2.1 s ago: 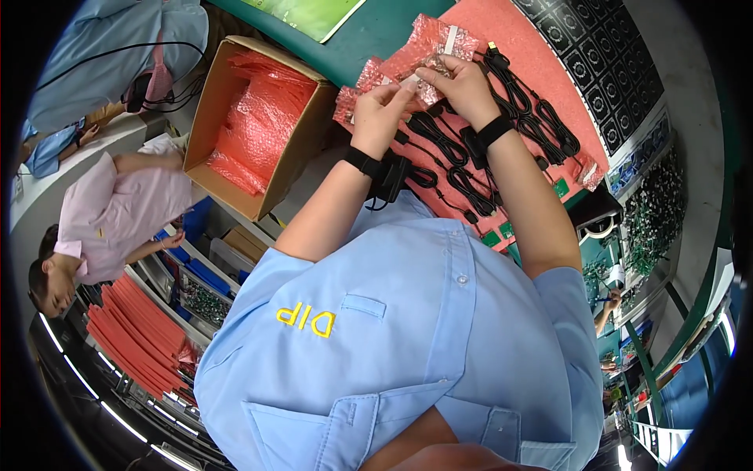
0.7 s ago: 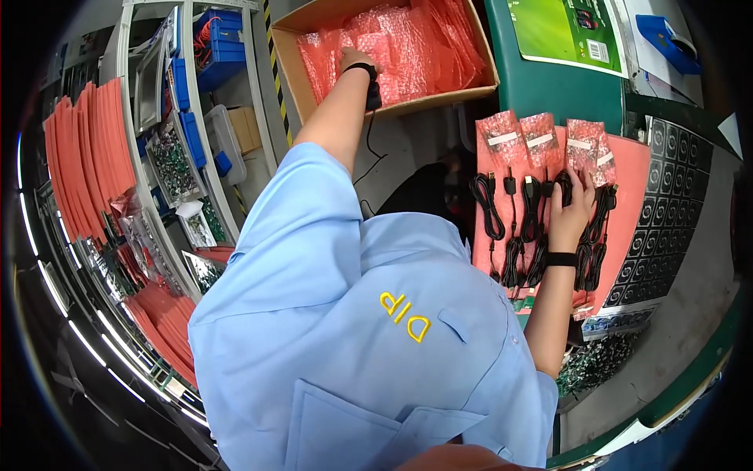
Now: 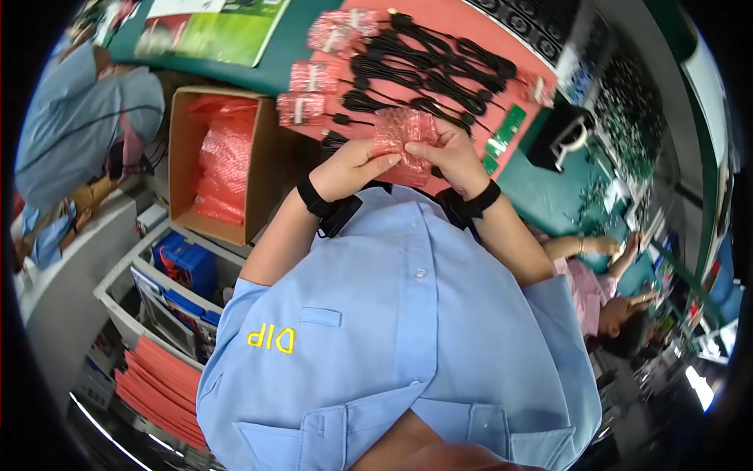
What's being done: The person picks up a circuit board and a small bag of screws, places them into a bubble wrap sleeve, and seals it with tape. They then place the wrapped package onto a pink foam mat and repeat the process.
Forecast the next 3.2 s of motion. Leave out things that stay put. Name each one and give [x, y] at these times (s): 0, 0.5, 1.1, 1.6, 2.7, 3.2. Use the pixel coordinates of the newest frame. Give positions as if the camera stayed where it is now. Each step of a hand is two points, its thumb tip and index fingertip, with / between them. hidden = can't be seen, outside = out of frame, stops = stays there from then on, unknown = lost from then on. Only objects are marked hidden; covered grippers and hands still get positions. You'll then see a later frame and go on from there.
green circuit board with cable: [514, 117] [525, 115] [519, 122] [523, 123] [524, 139] [524, 131]
pink bubble wrap sleeve: [402, 144] [486, 134] [509, 151] [522, 141] [531, 139] [532, 132]
left hand: [391, 157]/[396, 151] [467, 129]/[474, 121] [501, 118]/[508, 122] [514, 113]/[516, 124] [514, 126]/[519, 133] [521, 120]/[521, 131]
right hand: [415, 140]/[412, 121] [522, 118]/[540, 112] [534, 118]/[533, 118] [538, 125]/[541, 115] [530, 128]/[532, 122] [549, 157]/[549, 149]

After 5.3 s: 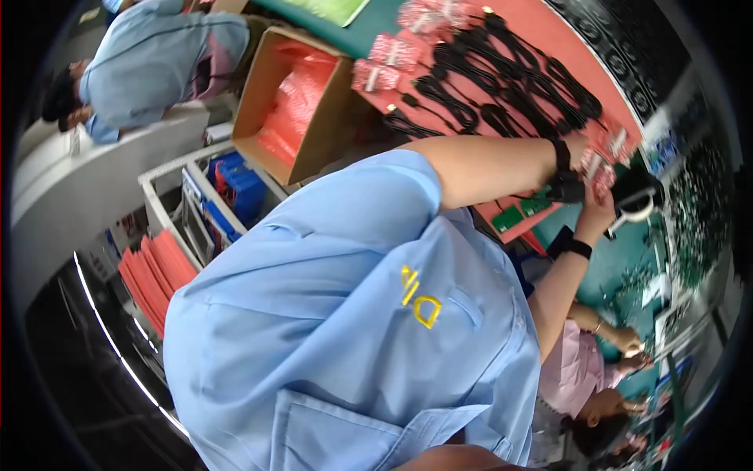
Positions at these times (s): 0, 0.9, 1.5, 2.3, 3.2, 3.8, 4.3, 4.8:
green circuit board with cable: [598, 171] [593, 148] stops
green circuit board with cable: [544, 181] [544, 181] [544, 162] [551, 167] [558, 169] [556, 172] [556, 169] [555, 175]
pink bubble wrap sleeve: [598, 171] [593, 148] stops
pink bubble wrap sleeve: hidden hidden [293, 86] [480, 77] [526, 195] [532, 193] [550, 179] [556, 176]
strip of white tape: [593, 166] [591, 147] stops
left hand: [588, 159]/[581, 152] [314, 95]/[309, 101] [314, 92]/[312, 97] [476, 92]/[476, 87] [547, 175]/[549, 180] [536, 166]/[545, 172] [557, 164]/[558, 175] [562, 158]/[570, 175]
right hand: [587, 179]/[594, 176] [545, 173]/[563, 162] [532, 167]/[536, 158] [554, 171]/[571, 168] [570, 172]/[576, 168] [568, 175]/[572, 169] [584, 199]/[598, 190] [560, 175]/[571, 176]

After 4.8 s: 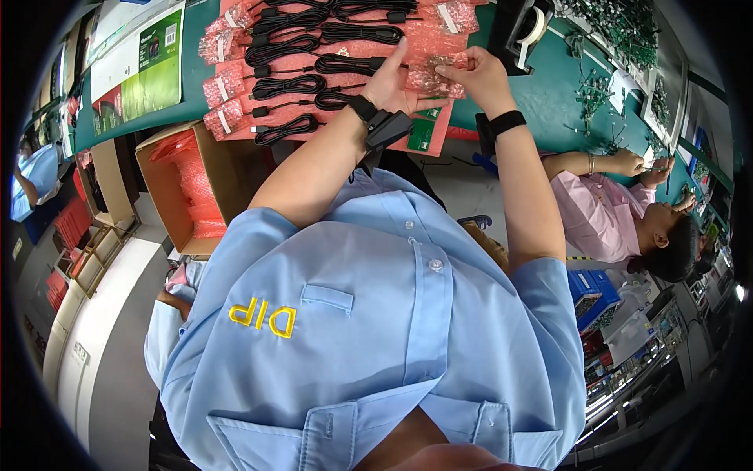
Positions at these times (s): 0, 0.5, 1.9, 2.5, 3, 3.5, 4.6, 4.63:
green circuit board with cable: [438, 77] [431, 90] [435, 68] [441, 72] [443, 60] [431, 54] stops
green circuit board with cable: [428, 112] [428, 112] [428, 112] [428, 112] [428, 112] [428, 112] [428, 112] [416, 102]
pink bubble wrap sleeve: [438, 77] [430, 86] [435, 68] [441, 72] [443, 60] [431, 54] stops
pink bubble wrap sleeve: hidden hidden hidden hidden hidden hidden [176, 135] [191, 121]
strip of white tape: hidden hidden [502, 84] [434, 67] [438, 59] [433, 55] stops
left hand: [423, 56]/[446, 65] [429, 64]/[442, 74] [431, 64]/[439, 66] [434, 53]/[439, 59] [435, 30]/[457, 44] [199, 131]/[202, 128] [167, 130]/[170, 122] [182, 118]/[181, 109]
right hand: [441, 72]/[456, 63] [446, 82]/[442, 68] [499, 96]/[499, 95] [433, 81]/[451, 75] [439, 77]/[450, 67] [478, 86]/[495, 68] [442, 86]/[450, 74] [442, 92]/[449, 78]

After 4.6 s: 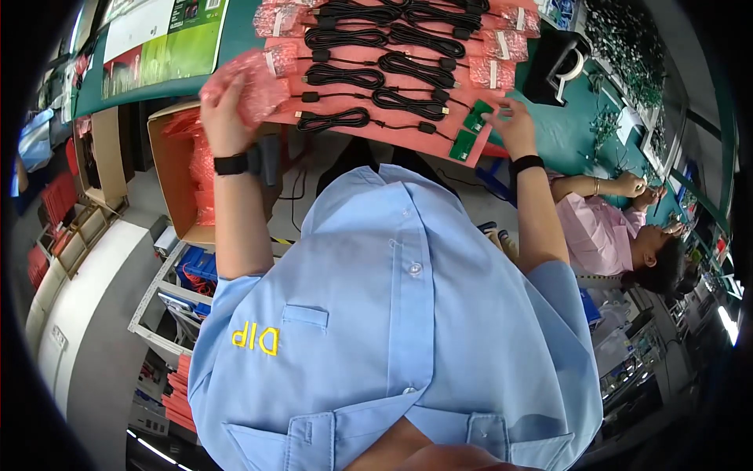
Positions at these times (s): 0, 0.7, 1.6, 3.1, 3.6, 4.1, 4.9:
green circuit board with cable: [478, 115] [512, 97] [502, 110] [491, 124] [483, 124] [493, 112] [493, 108]
pink bubble wrap sleeve: [246, 87] [478, 128] [487, 136] [485, 122] [477, 123] [487, 111] [490, 107]
strip of white tape: hidden hidden hidden hidden hidden [578, 91] [507, 106]
left hand: [237, 82]/[236, 71] [489, 106]/[496, 107] [489, 105]/[499, 105] [485, 104]/[492, 114] [486, 98]/[496, 111] [493, 96]/[498, 105] [488, 104]/[491, 108]
right hand: [497, 109]/[503, 98] [508, 87]/[514, 72] [508, 108]/[516, 93] [500, 116]/[498, 100] [510, 131]/[505, 117] [565, 97]/[559, 93] [503, 113]/[515, 99]

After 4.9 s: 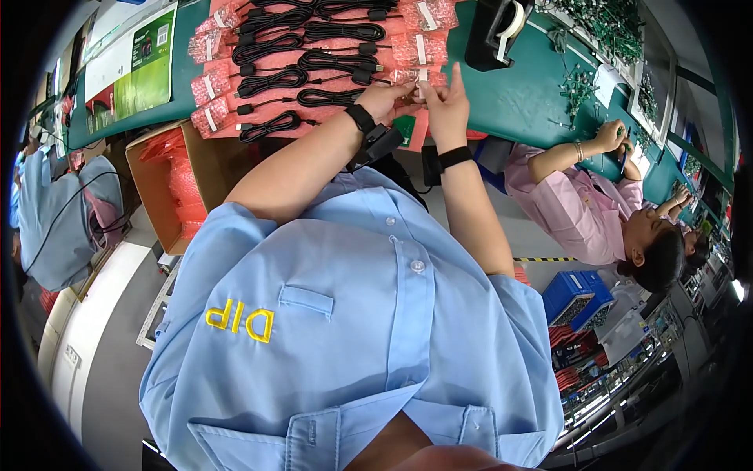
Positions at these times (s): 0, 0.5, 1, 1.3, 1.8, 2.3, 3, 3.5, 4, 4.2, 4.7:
green circuit board with cable: [418, 85] [425, 91] [446, 100] [450, 96] [413, 82] stops
green circuit board with cable: [404, 128] [404, 128] [404, 128] [404, 128] [404, 128] [404, 128] [401, 75] [412, 100] [412, 110] stops
pink bubble wrap sleeve: [418, 85] [425, 91] [446, 100] [450, 96] [413, 82] stops
pink bubble wrap sleeve: hidden hidden hidden hidden [205, 216] [152, 209] [401, 147] [409, 130] [412, 129] [413, 130] [404, 118]
strip of white tape: [422, 79] [419, 87] [441, 97] [451, 95] [414, 84] stops
left hand: [411, 82]/[419, 85] [421, 73]/[427, 87] [439, 82]/[443, 92] [258, 120]/[271, 108] [210, 213]/[213, 220] [155, 211]/[156, 212] [394, 144]/[406, 129] [394, 99]/[410, 101] [401, 100]/[415, 105] [401, 100]/[414, 106] [395, 100]/[411, 102]
right hand: [423, 87]/[439, 70] [419, 99]/[433, 92] [433, 114]/[442, 99] [444, 108]/[457, 88] [425, 97]/[438, 72] [412, 106]/[415, 92] [401, 72]/[410, 55] [414, 92]/[423, 80] [432, 112]/[436, 91] [445, 131]/[436, 112] [412, 115]/[426, 114]

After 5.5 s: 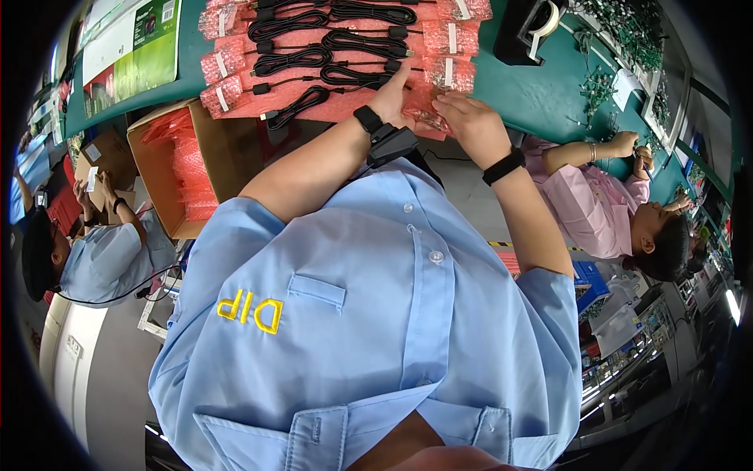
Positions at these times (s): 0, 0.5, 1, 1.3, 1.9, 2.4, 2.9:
green circuit board with cable: [428, 111] [444, 102] [446, 101] [444, 106] [438, 104] [441, 104] [431, 106]
pink bubble wrap sleeve: [428, 111] [438, 103] [439, 100] [440, 104] [437, 102] [439, 102] [432, 104]
strip of white tape: hidden hidden [528, 46] [525, 82] [433, 107] stops
left hand: [426, 86]/[443, 95] [429, 83]/[440, 85] [432, 88]/[443, 89] [430, 90]/[439, 88] [433, 96]/[439, 98] [441, 80]/[448, 86] [430, 78]/[443, 94]
right hand: [446, 114]/[440, 103] [537, 42]/[533, 44] [522, 68]/[521, 65] [515, 86]/[513, 85] [440, 107]/[454, 97] [425, 119]/[443, 107] [444, 121]/[447, 101]

